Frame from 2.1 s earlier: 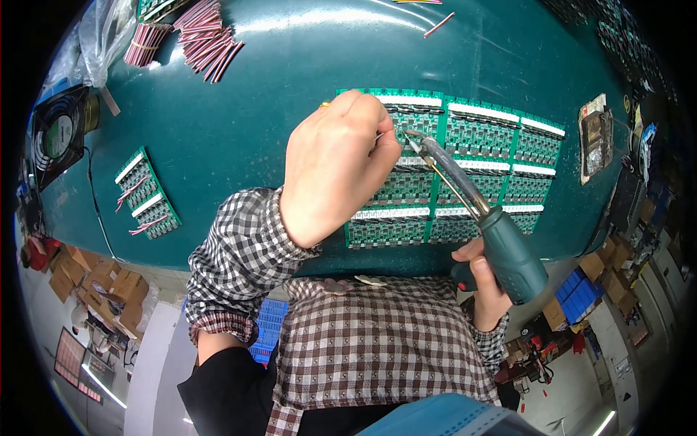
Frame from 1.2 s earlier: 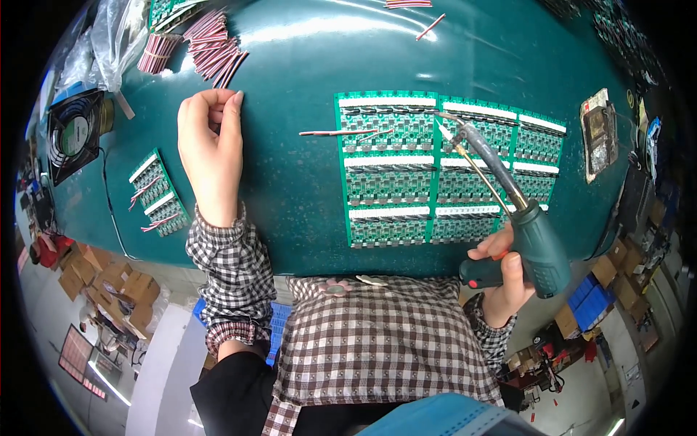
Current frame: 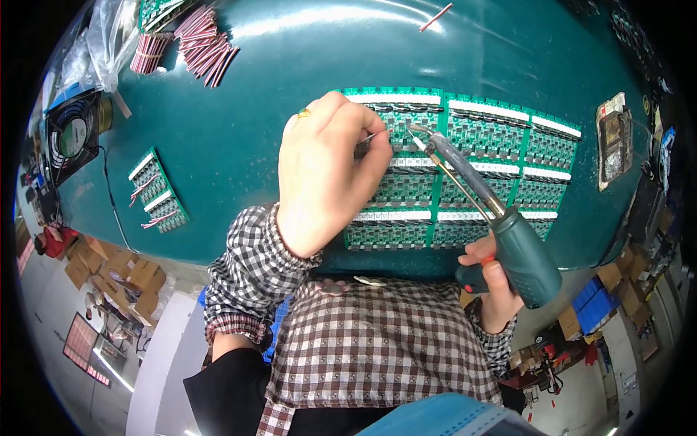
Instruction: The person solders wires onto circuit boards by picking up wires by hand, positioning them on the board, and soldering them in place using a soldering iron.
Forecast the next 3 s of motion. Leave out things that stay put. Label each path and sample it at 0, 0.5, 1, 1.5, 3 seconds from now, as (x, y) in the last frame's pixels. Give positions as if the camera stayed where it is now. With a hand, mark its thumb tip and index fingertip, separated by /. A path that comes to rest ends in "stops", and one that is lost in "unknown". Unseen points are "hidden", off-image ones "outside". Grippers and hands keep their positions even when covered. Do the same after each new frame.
green soldering gun: (512, 231) (525, 238) (617, 274) (579, 259) (524, 228)
short red and white wire: (372, 135) (380, 135) (348, 122) hidden (387, 135)
left hand: (377, 140)/(371, 134) (385, 138)/(379, 135) (368, 130)/(362, 129) (446, 166)/(445, 144) (380, 136)/(381, 132)
right hand: (490, 263)/(484, 237) (507, 266)/(501, 237) (606, 274)/(612, 262) (567, 284)/(554, 247) (504, 260)/(503, 226)

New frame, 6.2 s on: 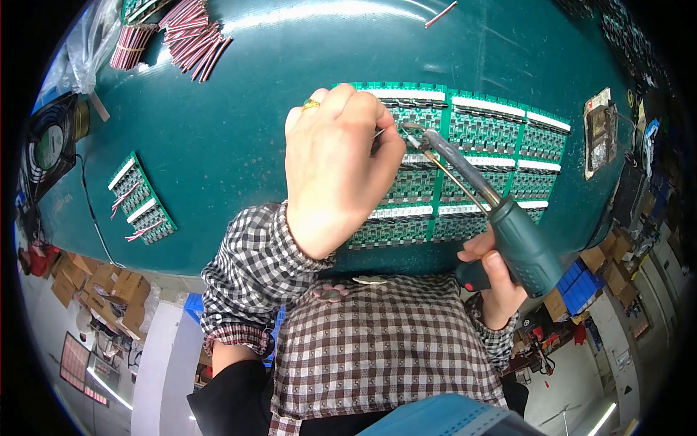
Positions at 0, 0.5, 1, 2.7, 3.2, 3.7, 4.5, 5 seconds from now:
green soldering gun: (511, 221) (516, 222) (516, 221) (582, 207) (582, 208) (576, 209) (583, 210) (584, 216)
green circuit board panel: (400, 174) (400, 174) (400, 174) (384, 224) (380, 207) (388, 170) stops
short red and white wire: hidden (382, 133) (381, 132) (346, 236) (332, 198) hidden hidden hidden
right hand: (488, 254)/(490, 219) (493, 255)/(494, 220) (493, 255)/(494, 219) (584, 220)/(572, 200) (582, 224)/(571, 204) (575, 222)/(562, 202) (579, 229)/(566, 205) (579, 237)/(564, 210)

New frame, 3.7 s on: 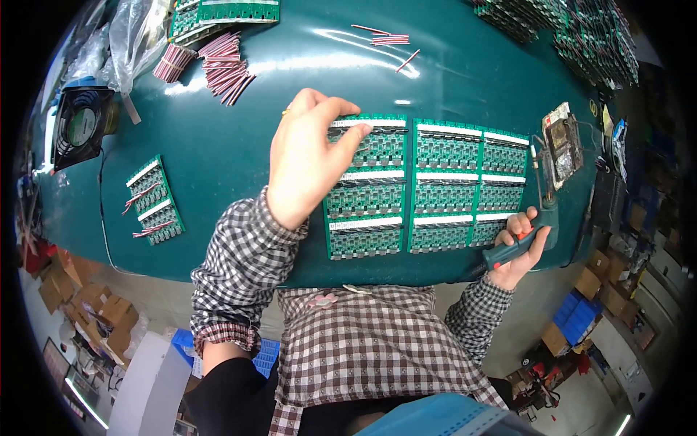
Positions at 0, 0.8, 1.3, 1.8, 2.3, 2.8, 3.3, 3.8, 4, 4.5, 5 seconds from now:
green soldering gun: (548, 216) (552, 212) (552, 215) (550, 215) (549, 210) (545, 225) (552, 226) (542, 221) (536, 219) (524, 222) (508, 224)
short red and white wire: hidden hidden hidden hidden (250, 85) (259, 97) (299, 104) (353, 147) (352, 150) (362, 158) (365, 153)
left hand: (361, 129)/(349, 112) (241, 93)/(232, 90) (247, 88)/(236, 89) (248, 93)/(238, 95) (242, 89)/(236, 90) (253, 102)/(245, 101) (295, 109)/(299, 100) (351, 150)/(345, 143) (350, 150)/(346, 144) (366, 156)/(361, 154) (369, 152)/(364, 148)
right hand: (549, 228)/(533, 213) (551, 230)/(535, 212) (551, 235)/(533, 216) (548, 231)/(530, 213) (547, 227)/(529, 209) (541, 236)/(524, 219) (548, 245)/(529, 222) (535, 249)/(517, 217) (529, 247)/(514, 217) (518, 248)/(505, 218) (497, 249)/(490, 219)

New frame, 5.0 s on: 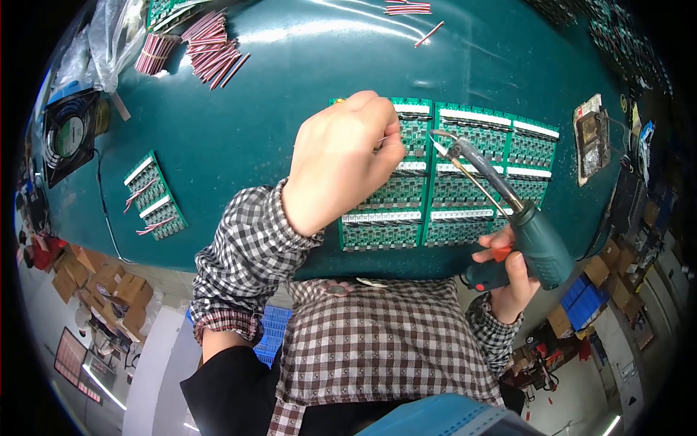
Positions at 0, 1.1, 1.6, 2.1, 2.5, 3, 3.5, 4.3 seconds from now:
green soldering gun: (533, 227) (506, 226) stops
right hand: (518, 254)/(513, 216) (484, 253)/(485, 229) (481, 253)/(484, 227) (480, 252)/(483, 229) (478, 254)/(484, 230) (482, 254)/(486, 228) stops

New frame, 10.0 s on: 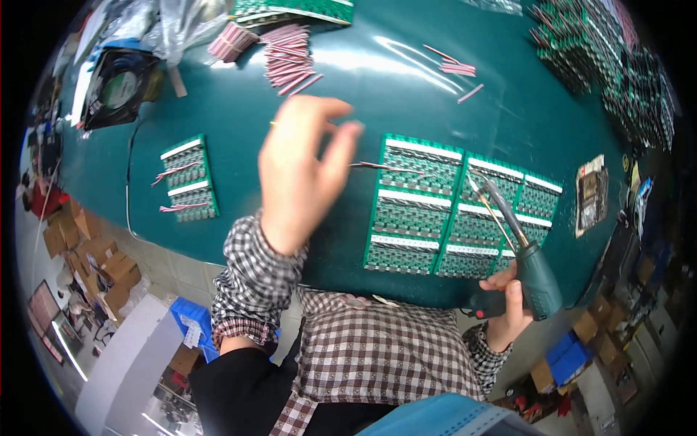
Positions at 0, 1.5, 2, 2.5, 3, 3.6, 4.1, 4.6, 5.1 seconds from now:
green soldering gun: (531, 264) (541, 267) (540, 199) (548, 203) (549, 198) (546, 192) (548, 188) (555, 186) (557, 190)
short red and white wire: (305, 85) (345, 106) (481, 221) (491, 223) (493, 216) (495, 215) (501, 209) (499, 208) (505, 207)
thin pink wire: hidden hidden (478, 220) (488, 222) (491, 216) (490, 215) (496, 210) (459, 145) (409, 80)
left hand: (346, 127)/(343, 112) (336, 106)/(333, 101) (459, 230)/(466, 215) (469, 230)/(474, 219) (472, 222)/(476, 214) (476, 221)/(476, 212) (482, 220)/(484, 209) (471, 184)/(468, 178) (482, 202)/(483, 202)
right hand: (510, 283)/(511, 260) (522, 286)/(524, 262) (483, 226)/(515, 189) (494, 222)/(518, 200) (493, 221)/(521, 190) (497, 212)/(519, 197) (499, 208)/(518, 192) (503, 202)/(529, 182) (501, 208)/(527, 182)

